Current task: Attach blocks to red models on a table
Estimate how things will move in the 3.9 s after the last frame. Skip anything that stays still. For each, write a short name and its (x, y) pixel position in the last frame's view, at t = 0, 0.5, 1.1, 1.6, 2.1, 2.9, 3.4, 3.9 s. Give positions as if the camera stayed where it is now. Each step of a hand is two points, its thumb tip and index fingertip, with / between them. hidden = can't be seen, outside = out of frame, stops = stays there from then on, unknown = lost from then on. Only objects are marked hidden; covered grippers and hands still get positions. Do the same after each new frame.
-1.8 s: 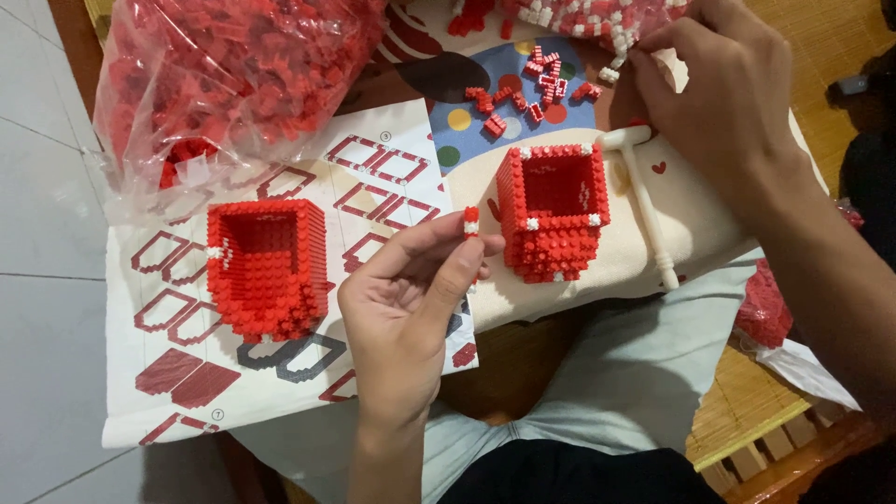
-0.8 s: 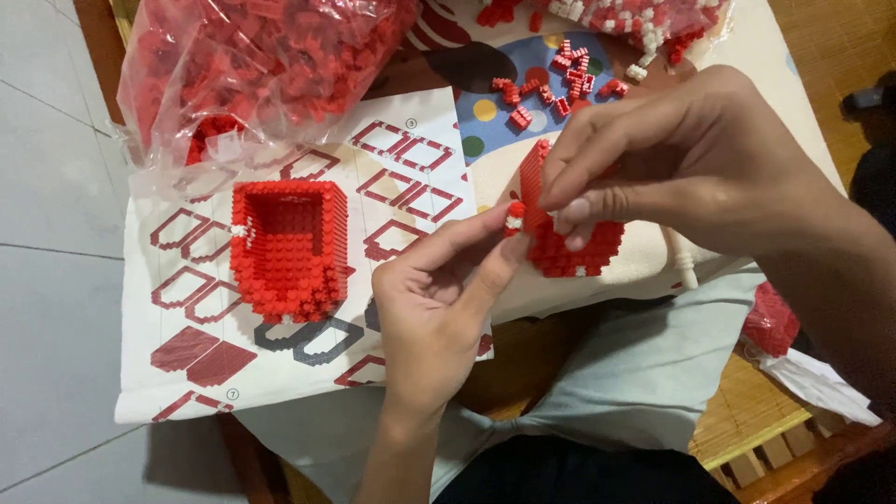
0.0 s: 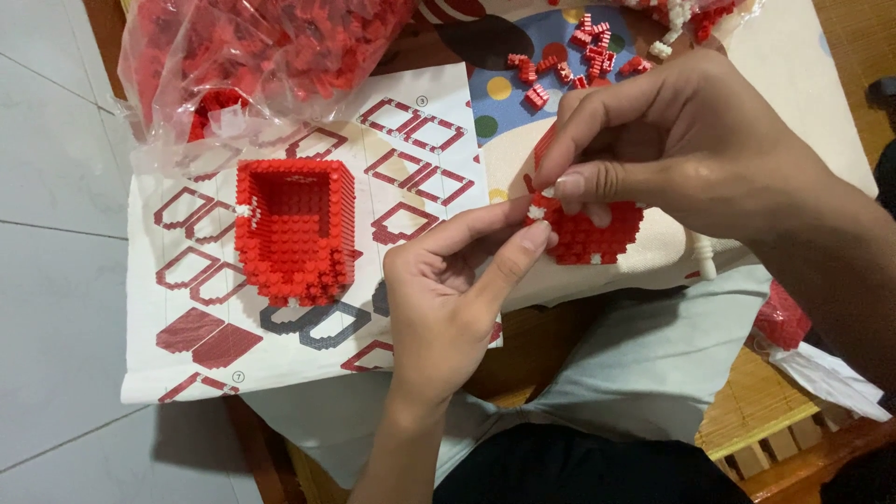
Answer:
red and white striped block strip: (539, 211) (537, 210) (538, 214) (545, 227) (556, 227) (555, 232) (545, 236) (540, 232)
small white block: (550, 192) (544, 191) (544, 196) (549, 205) (570, 208) (556, 198) (527, 205) (516, 200)
left hand: (541, 236)/(535, 201) (539, 236)/(536, 201) (544, 235)/(541, 196) (552, 249)/(547, 222) (556, 250)/(551, 218) (565, 249)/(548, 214) (564, 246)/(533, 188) (551, 234)/(524, 182)
right hand: (554, 194)/(540, 184) (550, 193)/(539, 183) (545, 189)/(539, 188) (553, 198)/(547, 196) (572, 225)/(562, 214) (583, 75)/(585, 84) (570, 50)/(564, 34) (564, 47)/(573, 38)

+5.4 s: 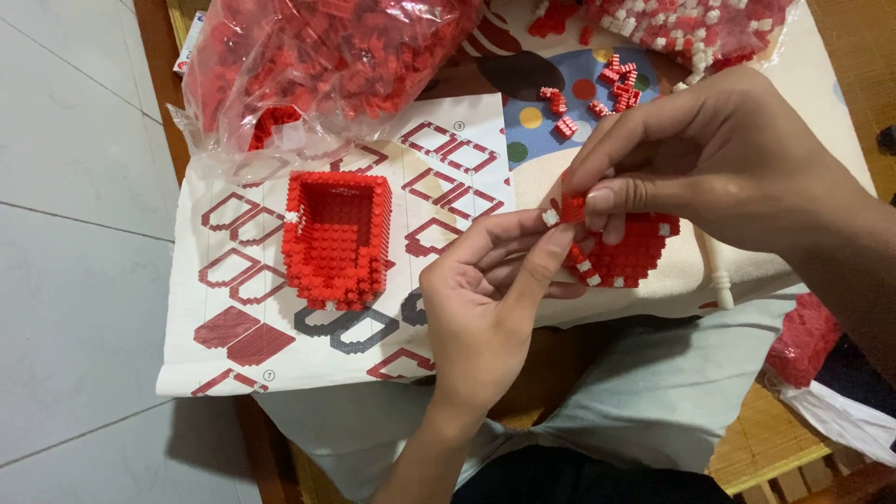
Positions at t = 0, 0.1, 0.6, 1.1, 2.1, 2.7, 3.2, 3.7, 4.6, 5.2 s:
red and white striped block strip: (577, 256) (578, 257) (577, 256) (579, 257) (579, 262) (576, 260) (578, 259) (579, 263) (575, 260) (556, 247)
small red block: (573, 209) (571, 210) (570, 213) (568, 214) (566, 215) (563, 217) (563, 219) (563, 222) (559, 210) (556, 201)
left hand: (562, 236)/(556, 220) (565, 238)/(557, 220) (567, 241)/(558, 215) (566, 239)/(558, 213) (566, 240)/(555, 216) (566, 239)/(555, 194) (568, 245)/(551, 205) (563, 250)/(558, 220) (562, 246)/(557, 231) (557, 238)/(553, 219)
right hand: (592, 210)/(571, 188) (587, 213)/(568, 193) (583, 214)/(568, 199) (580, 219)/(568, 204) (568, 213)/(566, 203) (564, 214)/(560, 212) (558, 211)/(562, 213) (561, 222)/(566, 217) (558, 235)/(552, 227) (543, 233)/(536, 212)

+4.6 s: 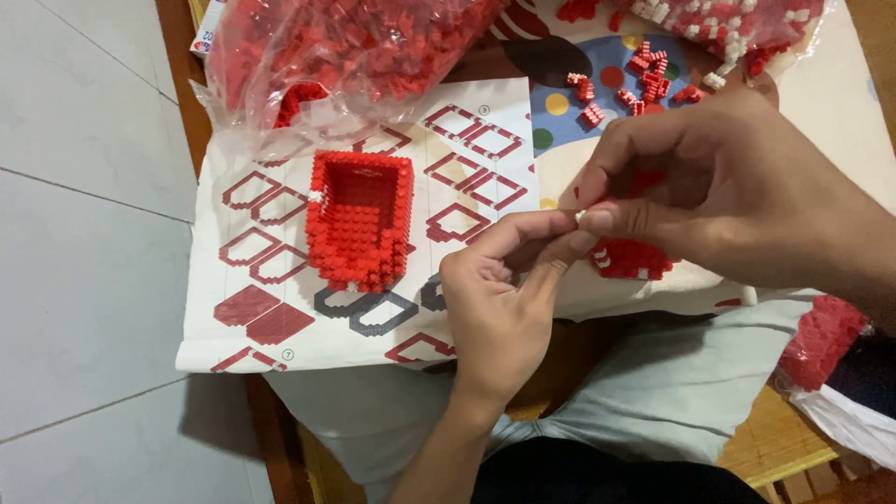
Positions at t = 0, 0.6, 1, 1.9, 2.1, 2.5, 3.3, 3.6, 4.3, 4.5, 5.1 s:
red and white striped block strip: (598, 252) (579, 237) (581, 234) (586, 242) (582, 242) (559, 185) (573, 219) (570, 222) (577, 215) (567, 203) (553, 189)
small white block: (582, 217) (561, 199) (558, 201) (555, 196) (550, 195) (517, 148) hidden hidden hidden (531, 163) (535, 157)
small red block: (584, 200) (582, 190) (579, 191) (574, 186) (568, 184) (529, 134) hidden hidden hidden hidden (551, 145)
left hand: (584, 238)/(579, 222) (581, 228)/(577, 209) (580, 223)/(588, 211) (579, 226)/(587, 204) (571, 224)/(577, 201) (544, 171)/(527, 152) (554, 194)/(543, 175) (549, 203)/(540, 180) (559, 193)/(541, 167) (560, 186)/(547, 168) (560, 185)/(541, 144)
right hand: (582, 225)/(574, 217) (568, 222)/(561, 201) (551, 221)/(560, 209) (542, 225)/(561, 208) (541, 222)/(558, 201) (316, 52)/(302, 60) (299, 129)/(313, 118) (286, 124)/(317, 129) (293, 122)/(343, 128) (258, 100)/(316, 125) (622, 151)/(620, 87)

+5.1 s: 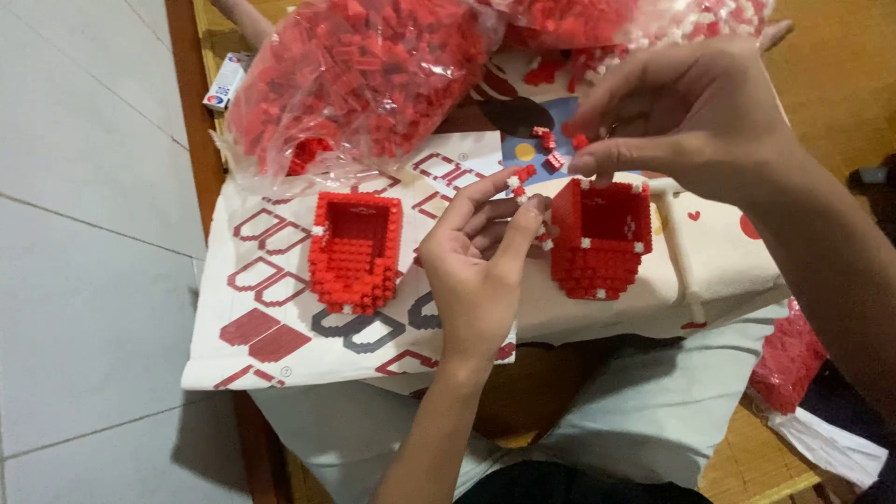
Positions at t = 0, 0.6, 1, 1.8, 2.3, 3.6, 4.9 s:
red and white striped block strip: (529, 207) (539, 216) (543, 226) (544, 231) (541, 219) (532, 220) (533, 221)
small white block: (514, 182) (530, 181) (536, 191) (537, 194) (540, 192) (528, 186) (531, 186)
small red block: (526, 172) (546, 176) (549, 186) (550, 189) (553, 187) (540, 183) (543, 183)
long red block: (580, 143) (567, 179) (563, 186) (562, 189) (563, 186) (555, 184) (557, 182)
left hand: (535, 203)/(519, 172) (550, 205)/(536, 187) (555, 201)/(550, 184) (557, 204)/(553, 185) (553, 206)/(553, 183) (537, 200)/(546, 177) (540, 201)/(533, 172)
right hand: (583, 176)/(578, 127) (577, 186)/(565, 170) (575, 197)/(557, 180) (575, 195)/(563, 184) (567, 184)/(563, 180) (560, 170)/(563, 175) (560, 176)/(561, 180)

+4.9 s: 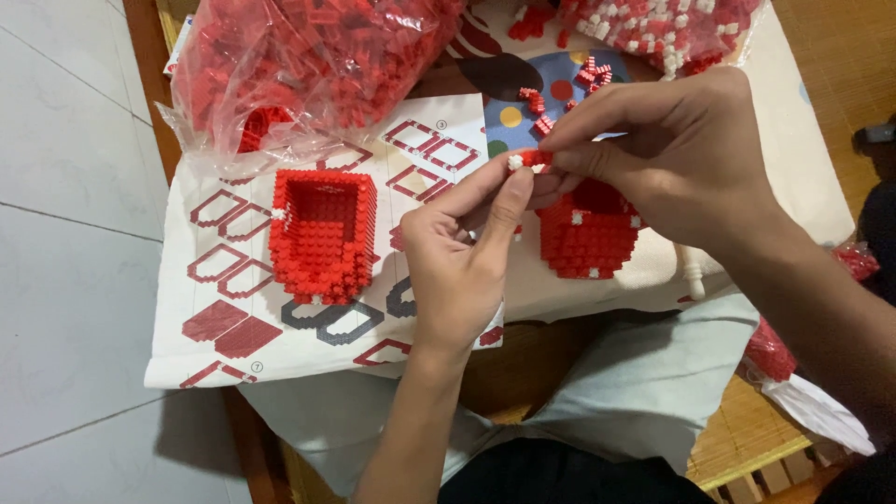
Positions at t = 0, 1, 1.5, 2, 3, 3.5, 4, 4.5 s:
red and white striped block strip: (518, 203) (501, 183) (501, 187) (501, 188) (495, 183) (495, 182) (496, 180) (510, 164)
small white block: (515, 162) (497, 157) (497, 158) (498, 160) (491, 156) stops
small red block: (529, 158) (509, 153) (511, 156) (512, 157) (504, 151) (505, 151) (507, 152) (514, 149)
long red block: (545, 157) (524, 151) (527, 154) (529, 156) (518, 150) (518, 150) (518, 150) (541, 148)
left hand: (525, 180)/(518, 146) (507, 171)/(516, 142) (508, 173)/(515, 144) (508, 173)/(509, 144) (498, 169)/(510, 141) (499, 174)/(493, 141) (501, 172)/(495, 134) (514, 154)/(537, 163)
right hand: (548, 150)/(549, 155) (533, 143)/(529, 140) (534, 151)/(534, 142) (532, 149)/(535, 142) (534, 142)/(520, 141) (528, 141)/(523, 137) (526, 142)/(527, 137) (648, 64)/(639, 57)

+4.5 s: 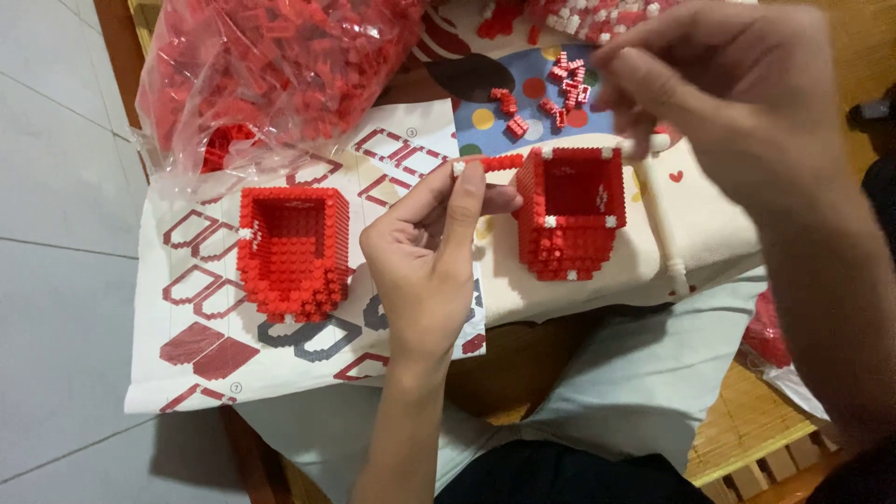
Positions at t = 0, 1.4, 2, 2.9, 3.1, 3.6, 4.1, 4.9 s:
red and white striped block strip: (473, 179) (513, 267) (517, 208) (542, 219) (554, 230) (547, 227) (544, 226) (538, 244)
small white block: (459, 168) (535, 248) (505, 200) (530, 209) (544, 226) (535, 226) (529, 230) (520, 225)
small red block: (476, 164) hidden hidden (547, 211) (549, 215) (554, 223) (547, 222) (536, 215)
long red block: (504, 161) hidden hidden hidden hidden (574, 221) (574, 214) (564, 204)
small red block: hidden hidden (685, 60) (720, 46) (676, 135) (610, 225) (610, 212) (598, 204)
left hand: (475, 170)/(503, 175) (567, 254)/(557, 254) (535, 201)/(536, 208) (561, 212)/(560, 215) (577, 225)/(552, 244) (586, 230)/(576, 224) (580, 225)/(587, 212) (566, 210)/(574, 202)
right hand: (611, 67)/(602, 61) (603, 100)/(612, 77) (696, 47)/(719, 30) (717, 40)/(734, 44) (673, 155)/(697, 127) (619, 256)/(627, 225) (612, 246)/(621, 206) (607, 219)/(609, 195)

